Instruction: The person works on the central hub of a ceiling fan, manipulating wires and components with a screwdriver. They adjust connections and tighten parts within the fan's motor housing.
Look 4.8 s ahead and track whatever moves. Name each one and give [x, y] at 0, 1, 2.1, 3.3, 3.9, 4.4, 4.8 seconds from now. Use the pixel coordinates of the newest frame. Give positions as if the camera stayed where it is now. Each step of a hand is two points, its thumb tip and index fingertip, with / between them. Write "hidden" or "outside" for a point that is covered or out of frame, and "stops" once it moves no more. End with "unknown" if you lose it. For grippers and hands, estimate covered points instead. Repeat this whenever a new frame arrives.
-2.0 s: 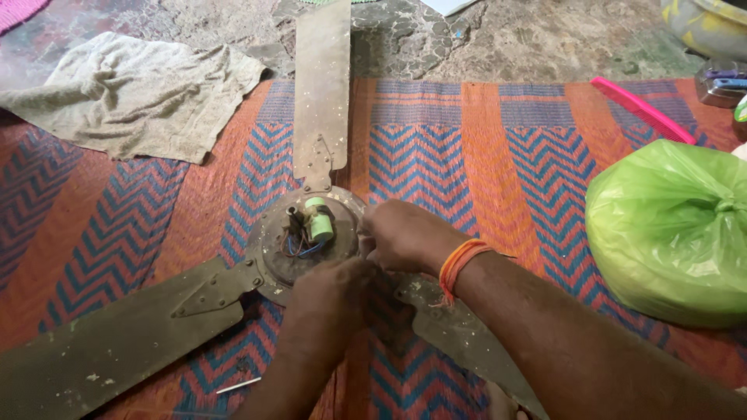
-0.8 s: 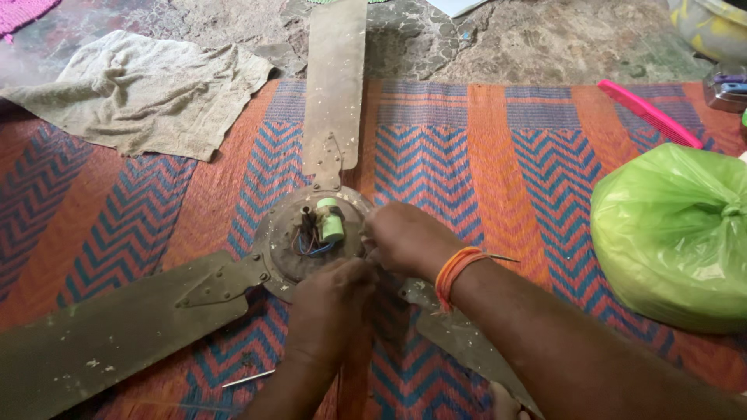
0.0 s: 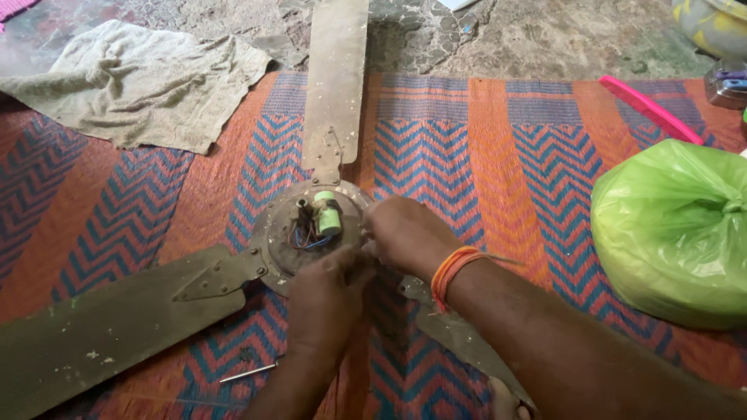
long screwdriver with reddish handle: [494, 258] hidden [496, 251] [500, 245] [484, 238] [488, 234] [490, 235]
left hand: [371, 266]/[365, 260] [366, 267]/[368, 268] [364, 269]/[365, 260] [369, 265]/[352, 237] [362, 270]/[362, 234] [369, 267]/[350, 234] [364, 261]/[349, 232]

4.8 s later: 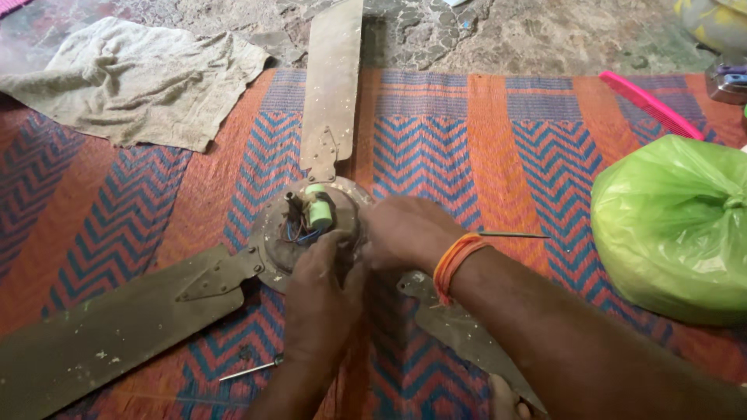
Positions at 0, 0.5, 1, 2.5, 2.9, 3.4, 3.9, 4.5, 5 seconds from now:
left hand: [360, 261]/[344, 231] [360, 268]/[357, 239] [365, 265]/[355, 238] [366, 272]/[355, 243] [367, 267]/[357, 243] [362, 270]/[358, 242] [325, 289]/[329, 265] [249, 275]/[251, 266] [252, 272]/[247, 265]
right hand: [377, 249]/[383, 241] [371, 245]/[377, 239] [370, 242]/[380, 237] [378, 250]/[374, 242] [376, 253]/[374, 240] [375, 250]/[376, 241] [370, 246]/[379, 239] [357, 254]/[355, 238] [337, 247]/[352, 235]

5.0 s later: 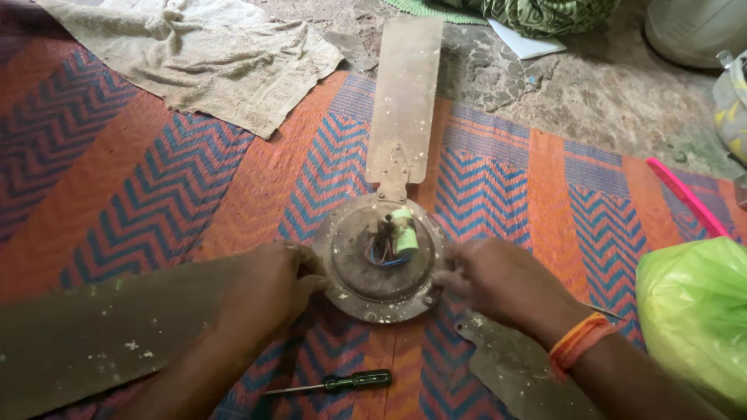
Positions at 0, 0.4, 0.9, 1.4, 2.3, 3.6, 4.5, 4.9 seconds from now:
ceiling fan with motor hub and two blades: [382, 257] [384, 265] [382, 267] [398, 265] [402, 262] stops
long screwdriver with reddish handle: [598, 309] [402, 173] [324, 197] [289, 189] hidden hidden hidden hidden
left hand: [325, 282]/[316, 273] [334, 285]/[326, 272] [336, 285]/[338, 268] [333, 283]/[331, 266] [335, 276]/[333, 258] [330, 278]/[326, 276] [336, 275]/[347, 254] [348, 274]/[358, 277]
right hand: [431, 278]/[440, 267] [320, 191]/[332, 202] [307, 167]/[283, 142] [254, 193]/[257, 150] [265, 206]/[237, 142] [289, 133]/[274, 169] [251, 145]/[293, 189] [254, 144]/[288, 197]

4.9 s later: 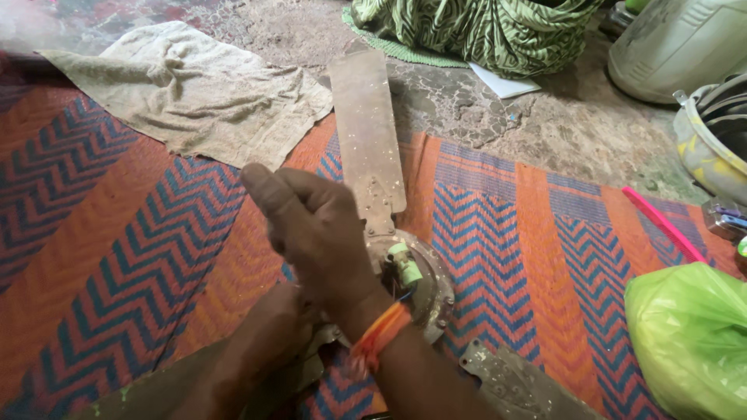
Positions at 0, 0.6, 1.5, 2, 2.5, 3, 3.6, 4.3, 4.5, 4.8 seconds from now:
long screwdriver with reddish handle: hidden [319, 221] [296, 235] [288, 215] [298, 244] [299, 243] [300, 243] [296, 244] hidden hidden
left hand: [333, 301]/[342, 304] [325, 306]/[317, 300] [333, 308]/[330, 286] [334, 312]/[332, 280] [338, 297]/[335, 264] [340, 306]/[337, 280] [348, 306]/[343, 273] [343, 307]/[344, 275] [345, 300]/[340, 269] [340, 313]/[336, 287]
right hand: [251, 179]/[283, 230] [275, 226]/[282, 188] [263, 241]/[264, 189] [285, 236]/[261, 175] [263, 243]/[262, 186] [280, 232]/[261, 178] [274, 236]/[272, 184] [267, 243]/[262, 185] [290, 231]/[272, 171] [280, 235]/[264, 164]

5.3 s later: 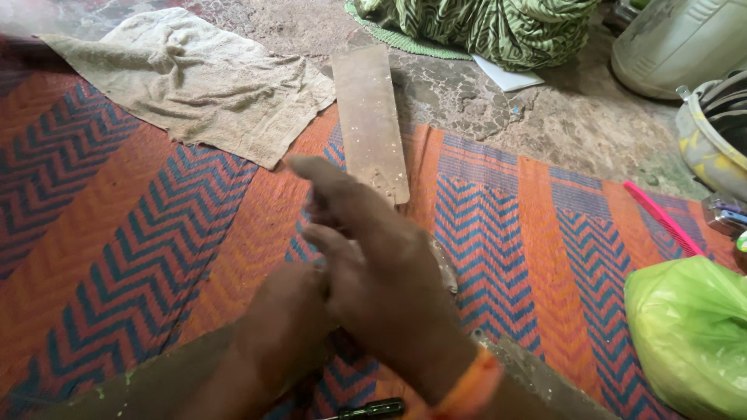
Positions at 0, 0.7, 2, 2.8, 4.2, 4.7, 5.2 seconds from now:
long screwdriver with reddish handle: hidden hidden hidden [349, 272] hidden [309, 230] [320, 229]
left hand: [341, 315]/[345, 299] [362, 303]/[352, 312] [344, 308]/[349, 331] [383, 310]/[385, 284] [414, 299]/[418, 271] [391, 294]/[398, 262] [349, 295]/[355, 270]
right hand: [310, 236]/[302, 164] [342, 274]/[337, 204] [335, 273]/[322, 198] [335, 288]/[331, 215] [312, 224]/[298, 258] [257, 226]/[295, 276] [293, 251]/[295, 210]

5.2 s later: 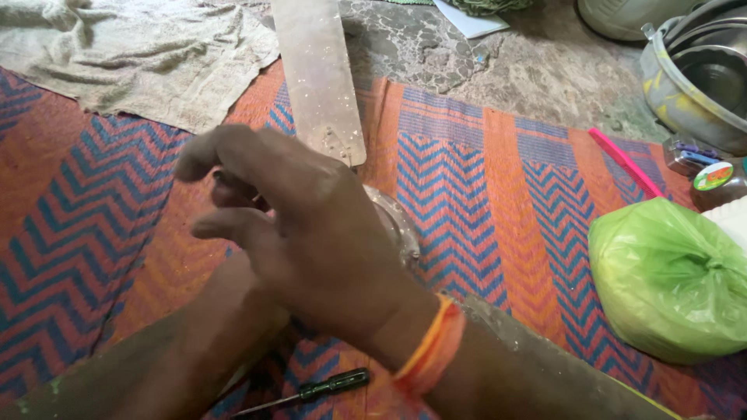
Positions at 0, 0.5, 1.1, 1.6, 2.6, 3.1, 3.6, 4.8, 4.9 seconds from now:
long screwdriver with reddish handle: [233, 192] [230, 234] [228, 221] [226, 211] [229, 214] [231, 216] hidden hidden [237, 229]
left hand: [303, 268]/[309, 241] [308, 289]/[310, 260] [314, 292]/[321, 257] [316, 289]/[321, 252] [314, 285]/[316, 243] [316, 280]/[315, 233] [313, 272]/[311, 221] [315, 275]/[319, 226] [314, 277]/[318, 231]
right hand: [201, 221]/[196, 170] [207, 206]/[155, 166] [205, 204]/[166, 142] [194, 224]/[175, 162] [221, 224]/[169, 141] [194, 233]/[174, 161] [216, 215]/[171, 125] [203, 221]/[176, 149] [210, 235]/[190, 168]

